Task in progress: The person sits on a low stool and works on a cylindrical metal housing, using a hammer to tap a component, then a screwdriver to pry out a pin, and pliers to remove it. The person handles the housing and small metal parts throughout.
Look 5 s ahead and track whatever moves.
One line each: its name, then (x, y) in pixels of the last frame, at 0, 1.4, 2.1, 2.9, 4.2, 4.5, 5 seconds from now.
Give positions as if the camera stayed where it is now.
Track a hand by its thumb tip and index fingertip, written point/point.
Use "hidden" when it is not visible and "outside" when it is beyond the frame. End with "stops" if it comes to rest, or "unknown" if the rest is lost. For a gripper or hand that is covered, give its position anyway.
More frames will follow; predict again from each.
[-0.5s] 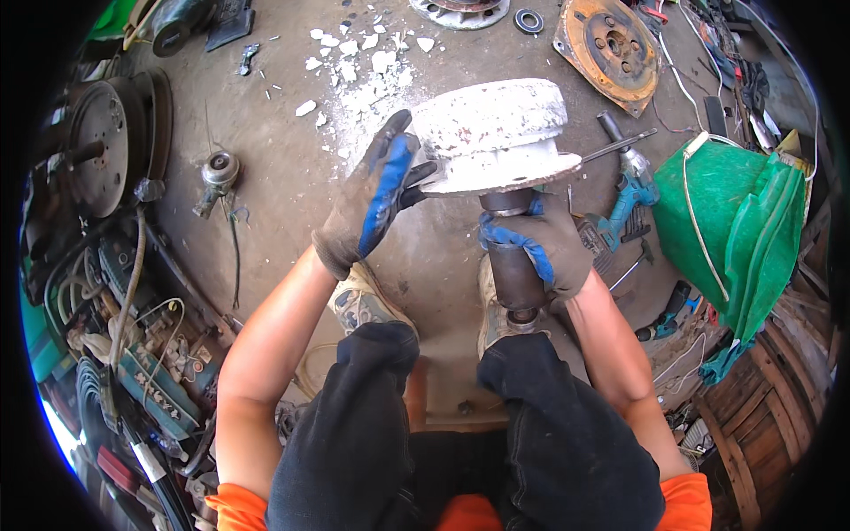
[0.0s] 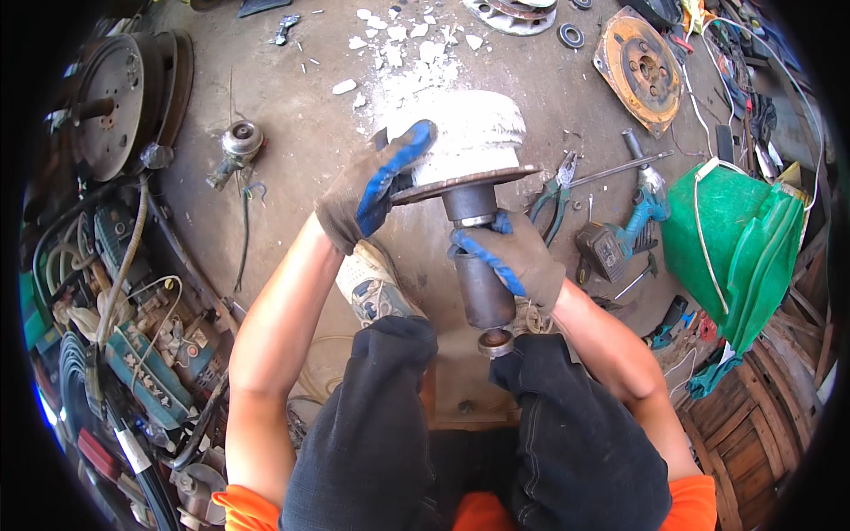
white cylindrical metal housing with rusty flange and shaft: (462, 173) (470, 208) (467, 176) (438, 191) (447, 203) (449, 199) (452, 186)
left hand: (414, 132)/(424, 124) (409, 162)/(391, 109) (390, 176)/(404, 133) (365, 188)/(372, 154) (322, 188)/(348, 145) (364, 194)/(378, 159) (352, 180)/(359, 145)
right hand: (458, 235)/(456, 227) (560, 192)/(542, 140) (551, 163)/(526, 126) (508, 190)/(500, 131) (528, 196)/(508, 142) (539, 195)/(513, 137) (532, 180)/(512, 135)

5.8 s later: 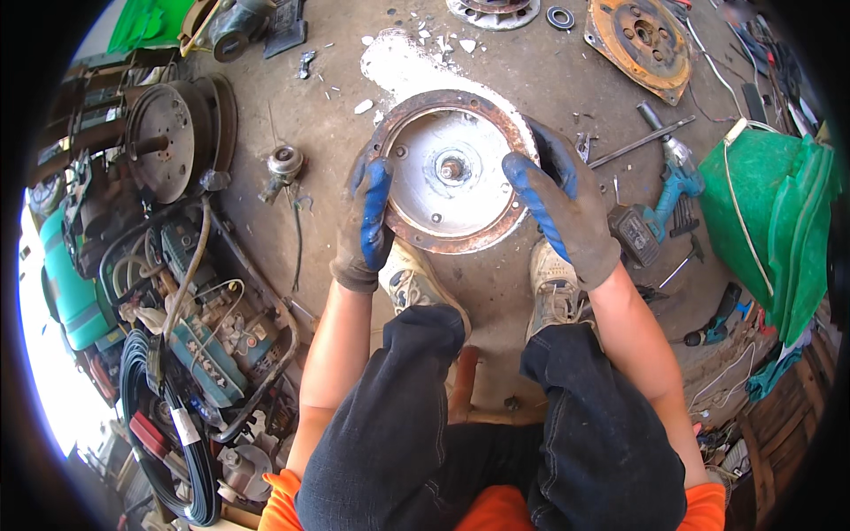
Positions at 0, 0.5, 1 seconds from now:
left hand: (386, 179)/(387, 144) (430, 206)/(402, 161) (454, 174)/(435, 143)
right hand: (510, 168)/(515, 124) (495, 207)/(526, 134) (651, 290)/(655, 262)

